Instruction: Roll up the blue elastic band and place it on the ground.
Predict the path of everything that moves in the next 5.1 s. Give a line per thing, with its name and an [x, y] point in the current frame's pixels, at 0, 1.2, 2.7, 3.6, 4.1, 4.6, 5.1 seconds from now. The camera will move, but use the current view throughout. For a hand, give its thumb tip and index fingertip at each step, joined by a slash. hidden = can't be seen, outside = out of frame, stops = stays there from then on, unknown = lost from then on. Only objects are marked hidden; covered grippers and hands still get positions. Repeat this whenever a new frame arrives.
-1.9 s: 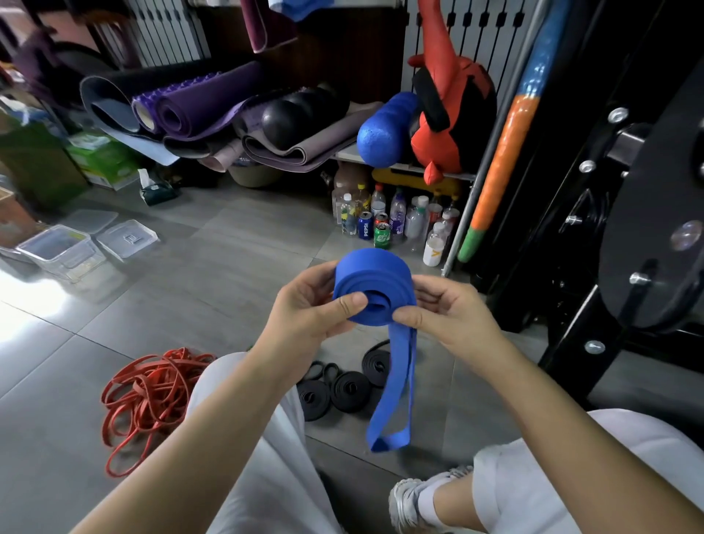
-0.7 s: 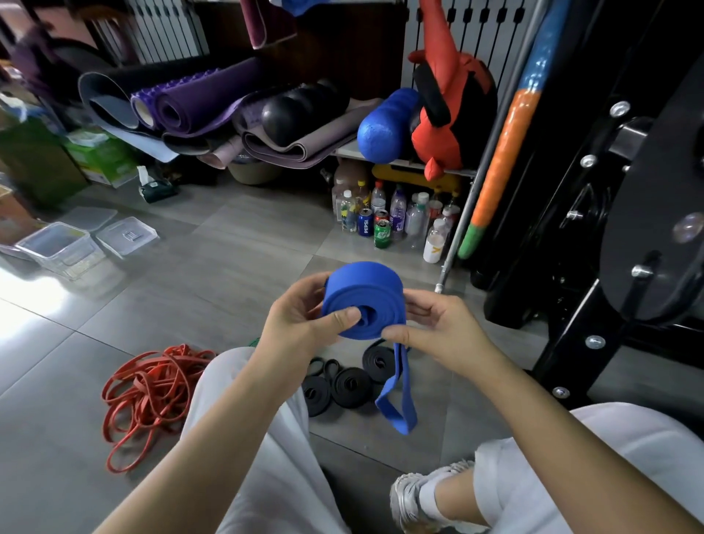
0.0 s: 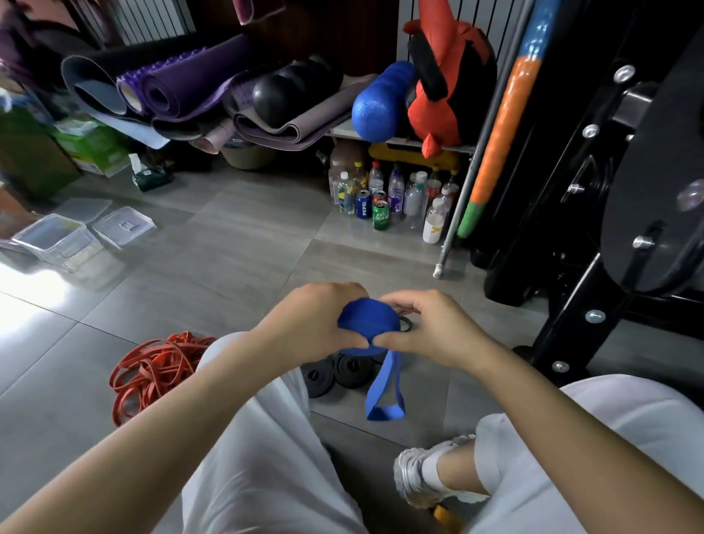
blue elastic band: [370, 325] [382, 297] [388, 279] [391, 294] [390, 247] [386, 254] [382, 276]
left hand: [366, 335]/[369, 303] [379, 320]/[387, 248] [370, 286]/[387, 236] [387, 298]/[407, 238] [377, 247]/[371, 197] [373, 259]/[360, 235] [381, 267]/[380, 247]
right hand: [372, 340]/[362, 311] [386, 313]/[382, 280] [410, 308]/[407, 268] [393, 298]/[403, 254] [426, 283]/[426, 245] [414, 275]/[421, 248] [407, 288]/[409, 254]

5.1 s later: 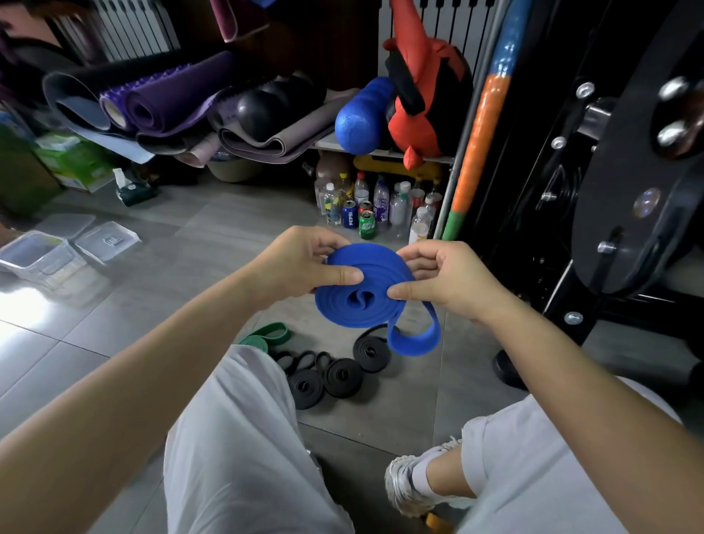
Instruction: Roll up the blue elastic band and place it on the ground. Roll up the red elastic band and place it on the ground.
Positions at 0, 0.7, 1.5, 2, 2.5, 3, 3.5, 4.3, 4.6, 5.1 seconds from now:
blue elastic band: [363, 286] [348, 268] [341, 209] [305, 268] [304, 315] [298, 323] [293, 327] [298, 321] stops
red elastic band: [142, 382] [142, 382] [142, 382] [142, 382] [142, 382] [142, 382] [142, 382] [153, 387] [163, 396] [177, 405]
tangle of thin red elastic bands: [154, 375] [154, 375] [154, 375] [154, 375] [154, 375] [154, 375] [154, 375] [160, 378] [169, 383] [163, 403]
coiled green elastic band: [260, 340] [260, 340] [260, 340] [260, 340] [249, 344] [248, 351] stops
left hand: [362, 277]/[360, 258] [355, 264]/[334, 236] [338, 195]/[322, 196] [281, 248]/[295, 259] [278, 332]/[266, 323] [286, 354]/[278, 337] [276, 347]/[261, 329] [184, 397]/[176, 396] [202, 418]/[199, 416] [175, 402]/[172, 400]
right hand: [387, 297]/[389, 264] [382, 266]/[385, 235] [347, 220]/[361, 196] [306, 272]/[320, 262] [306, 316]/[318, 312] [301, 323]/[309, 313] [300, 324]/[308, 310] [269, 350]/[270, 335] [265, 354]/[264, 339] [256, 334]/[259, 327]

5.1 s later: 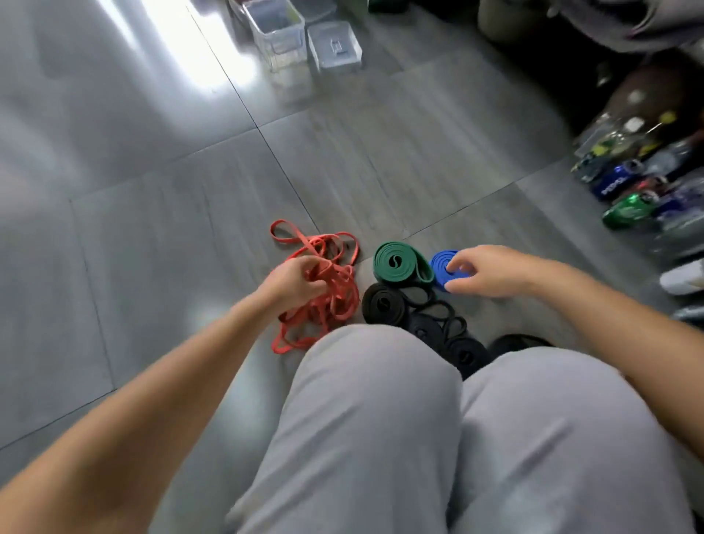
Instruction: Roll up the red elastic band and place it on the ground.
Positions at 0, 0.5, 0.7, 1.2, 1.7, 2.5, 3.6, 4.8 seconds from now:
red elastic band: [326, 292] [346, 337] [357, 371] [395, 412] [571, 433] [447, 478] outside outside
tangle of thin red elastic bands: [319, 288] [269, 472] [260, 496] outside stops
left hand: [324, 284]/[322, 277] [361, 325]/[357, 313] [336, 365]/[340, 337] [416, 395]/[411, 365] [548, 442]/[554, 386] [421, 507]/[434, 469] outside outside
right hand: [445, 285]/[446, 273] [353, 365]/[363, 291] [377, 373]/[381, 362] [392, 415]/[399, 355] [515, 464]/[556, 435] [448, 495]/[454, 481] outside outside

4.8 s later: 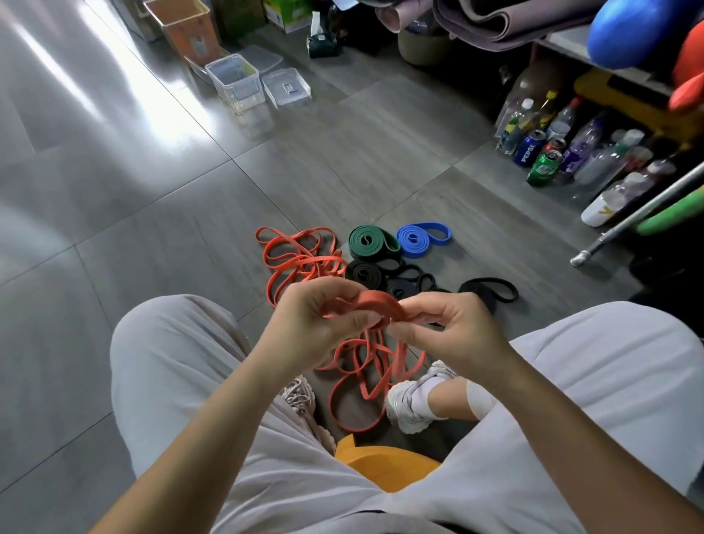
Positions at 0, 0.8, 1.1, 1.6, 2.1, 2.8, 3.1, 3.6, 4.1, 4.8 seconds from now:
red elastic band: [378, 307] [389, 309] [393, 311] [391, 318] [391, 326] [386, 300] [392, 320] [388, 286] [392, 307] [396, 305]
left hand: [380, 317]/[378, 299] [381, 315]/[381, 297] [385, 321]/[384, 304] [378, 323]/[381, 304] [385, 339]/[385, 302] [377, 310]/[382, 292] [388, 329]/[394, 295] [383, 293]/[380, 274] [388, 312]/[389, 292] [391, 309]/[383, 285]
right hand: [386, 330]/[381, 308] [396, 329]/[392, 305] [396, 326]/[393, 305] [396, 333]/[396, 313] [397, 342]/[392, 322] [398, 314]/[391, 293] [398, 331]/[390, 312] [396, 312]/[395, 291] [396, 322]/[388, 310] [400, 322]/[397, 301]

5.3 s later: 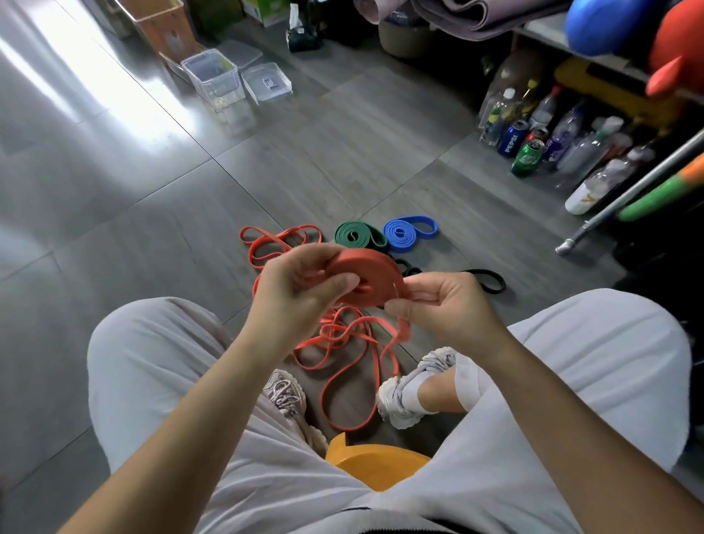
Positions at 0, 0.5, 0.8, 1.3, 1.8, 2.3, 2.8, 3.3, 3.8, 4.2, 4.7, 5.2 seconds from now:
red elastic band: [364, 277] [363, 278] [370, 304] [362, 275] [368, 273] [368, 286] [365, 249] [362, 256] [373, 295] [364, 262] [385, 286] [376, 268]
left hand: [360, 278]/[357, 256] [347, 285]/[347, 265] [369, 306]/[359, 256] [352, 277]/[353, 251] [357, 279]/[350, 257] [349, 286]/[364, 252] [355, 264]/[339, 237] [352, 274]/[337, 250] [371, 287]/[384, 258] [355, 260]/[354, 236] [370, 296]/[394, 238] [360, 263]/[371, 212]
right hand: [384, 308]/[381, 285] [386, 300]/[382, 279] [387, 316]/[383, 293] [379, 297]/[376, 270] [384, 288]/[385, 267] [382, 303]/[377, 280] [385, 290]/[380, 264] [383, 289]/[379, 265] [377, 303]/[373, 281] [393, 287]/[392, 258] [393, 297]/[382, 274] [410, 278]/[403, 249]

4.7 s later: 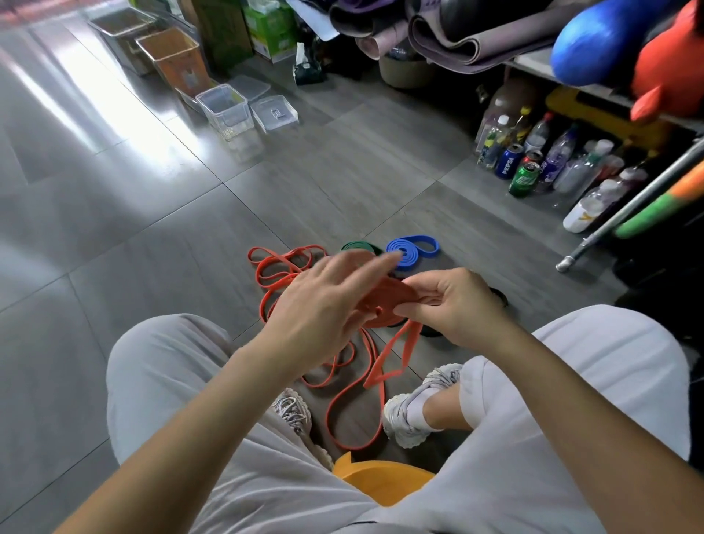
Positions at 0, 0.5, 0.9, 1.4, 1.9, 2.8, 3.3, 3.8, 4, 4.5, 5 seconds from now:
red elastic band: [386, 299] [377, 282] [379, 307] [383, 315] [372, 280] [383, 308] [379, 289] [376, 325] [366, 319] [335, 286] [341, 296]
left hand: [372, 309]/[393, 254] [363, 277]/[372, 231] [374, 296]/[372, 265] [377, 305]/[403, 267] [352, 271]/[365, 243] [380, 296]/[398, 272] [360, 280]/[364, 252] [372, 301]/[404, 286] [354, 297]/[381, 276] [312, 269]/[322, 242] [321, 276]/[331, 251]
right hand: [394, 310]/[384, 288] [408, 290]/[402, 264] [393, 307]/[388, 284] [389, 312]/[382, 287] [403, 300]/[401, 278] [392, 308]/[387, 289] [408, 296]/[407, 276] [390, 315]/[381, 297] [400, 315]/[390, 293] [427, 338]/[427, 332] [460, 296]/[448, 288]

